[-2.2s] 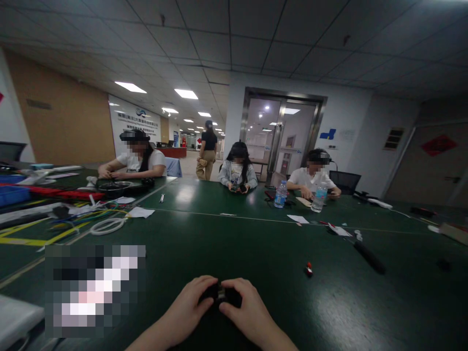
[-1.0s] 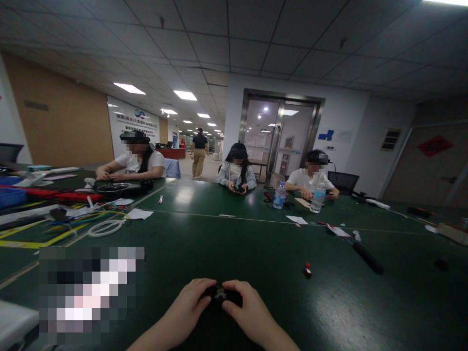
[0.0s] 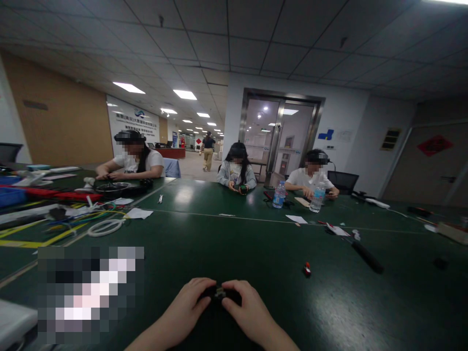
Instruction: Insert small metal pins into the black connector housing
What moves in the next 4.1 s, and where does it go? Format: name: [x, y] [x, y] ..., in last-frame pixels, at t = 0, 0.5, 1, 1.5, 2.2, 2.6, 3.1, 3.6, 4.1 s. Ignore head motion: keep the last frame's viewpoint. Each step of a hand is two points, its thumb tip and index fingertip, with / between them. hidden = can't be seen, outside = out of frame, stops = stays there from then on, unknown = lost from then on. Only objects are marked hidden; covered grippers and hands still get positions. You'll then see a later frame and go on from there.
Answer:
small metal pin insert: [220, 292] [220, 293] [220, 292] [220, 292] [220, 291] [222, 287] [232, 272] [239, 268] [243, 265]
right hand: [226, 301]/[222, 286] [226, 301]/[223, 285] [226, 301]/[222, 286] [225, 303]/[221, 286] [225, 297]/[219, 289] [226, 292]/[222, 282] [235, 278]/[233, 264] [242, 271]/[239, 262] [246, 269]/[244, 260]

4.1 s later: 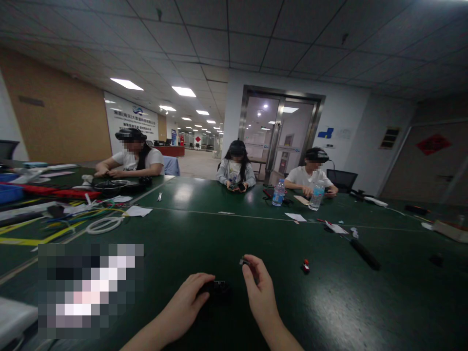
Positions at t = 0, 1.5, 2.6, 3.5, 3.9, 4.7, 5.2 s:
small metal pin insert: [242, 262] [245, 262] [219, 293] [219, 289] stops
right hand: [245, 266]/[243, 257] [249, 265]/[245, 258] [223, 301]/[215, 290] [226, 303]/[219, 281] [227, 299]/[223, 277] [225, 300]/[220, 284] [225, 298]/[219, 282]

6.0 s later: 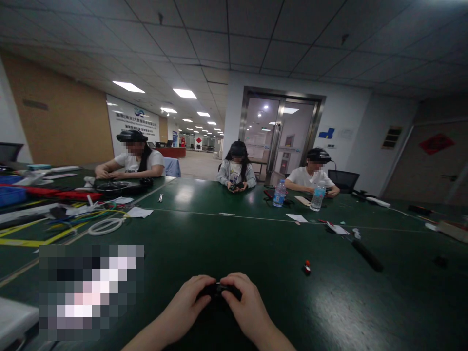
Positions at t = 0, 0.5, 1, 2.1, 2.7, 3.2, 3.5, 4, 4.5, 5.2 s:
small metal pin insert: [220, 289] [235, 270] [244, 263] [252, 259] [252, 259] [253, 261] [250, 263] [236, 269] [217, 294] [219, 291]
right hand: [227, 293]/[219, 283] [238, 275]/[234, 265] [246, 267]/[245, 257] [254, 263]/[253, 256] [255, 262]/[254, 255] [255, 263]/[254, 255] [253, 265]/[252, 256] [238, 273]/[237, 261] [222, 299]/[215, 289] [224, 300]/[212, 295]

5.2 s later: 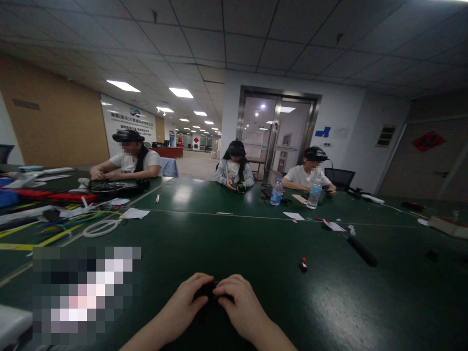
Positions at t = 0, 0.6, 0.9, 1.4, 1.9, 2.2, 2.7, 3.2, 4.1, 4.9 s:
small metal pin insert: [216, 290] [218, 288] [218, 289] [218, 291] [216, 290] [218, 293] [219, 294] [221, 285] [238, 263] [247, 258]
right hand: [222, 299]/[210, 294] [228, 303]/[222, 278] [229, 300]/[221, 282] [228, 301]/[219, 288] [222, 302]/[215, 284] [223, 303]/[215, 284] [224, 306]/[215, 286] [225, 292]/[220, 274] [240, 265]/[239, 255] [249, 261]/[248, 254]

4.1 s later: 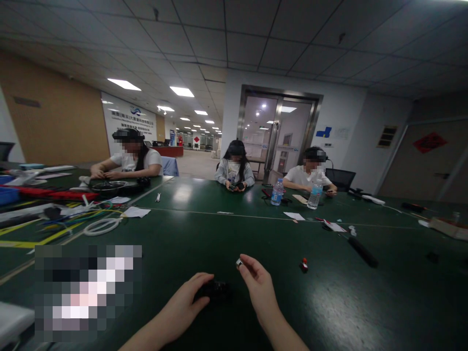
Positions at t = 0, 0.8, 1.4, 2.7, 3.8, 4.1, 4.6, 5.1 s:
small metal pin insert: [239, 262] [248, 258] [248, 260] [227, 277] [219, 286] stops
left hand: [205, 299]/[215, 277] [206, 300]/[217, 278] [206, 300]/[217, 279] [206, 301]/[218, 280] [205, 297]/[216, 281] [205, 297]/[215, 278] [205, 297]/[218, 289] [205, 296]/[220, 286]
right hand: [241, 265]/[240, 255] [250, 261]/[249, 254] [251, 261]/[249, 254] [232, 281]/[226, 268] [237, 297]/[223, 277] [237, 295]/[220, 284] stops

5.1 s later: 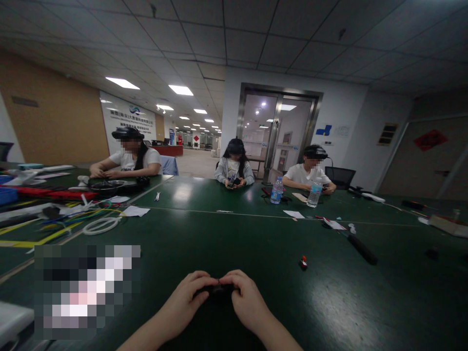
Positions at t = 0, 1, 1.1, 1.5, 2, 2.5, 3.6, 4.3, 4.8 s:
small metal pin insert: [219, 287] [217, 289] [217, 289] [218, 290] [218, 289] [221, 280] [234, 265] [237, 263] [238, 264]
left hand: [204, 294]/[219, 284] [204, 295]/[216, 282] [203, 295]/[213, 276] stops
right hand: [236, 292]/[219, 284] [221, 300]/[216, 281] [221, 300]/[216, 282] [222, 298]/[214, 285] [222, 297]/[215, 284] [226, 284]/[220, 271] [237, 267]/[234, 258] [240, 264]/[235, 258] [241, 265]/[237, 257]

